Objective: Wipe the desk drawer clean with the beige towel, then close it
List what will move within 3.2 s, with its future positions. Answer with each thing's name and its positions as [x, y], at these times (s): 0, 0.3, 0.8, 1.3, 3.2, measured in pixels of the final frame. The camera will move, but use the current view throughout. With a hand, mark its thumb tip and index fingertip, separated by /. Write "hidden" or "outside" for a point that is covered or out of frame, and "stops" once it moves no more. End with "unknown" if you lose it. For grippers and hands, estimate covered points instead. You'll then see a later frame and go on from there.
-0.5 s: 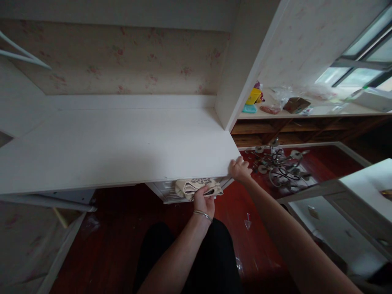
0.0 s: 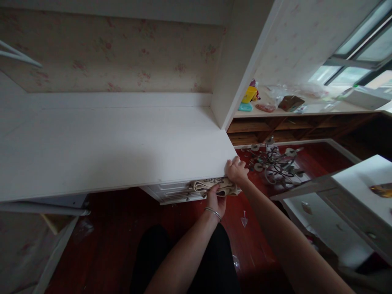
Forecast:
beige printed towel: [213, 188] [204, 192] [179, 194] [162, 194] [87, 172]
left hand: [220, 185]/[219, 182] [208, 188]/[207, 186] [183, 192]/[180, 189] [168, 192]/[163, 187] [109, 184]/[94, 167]

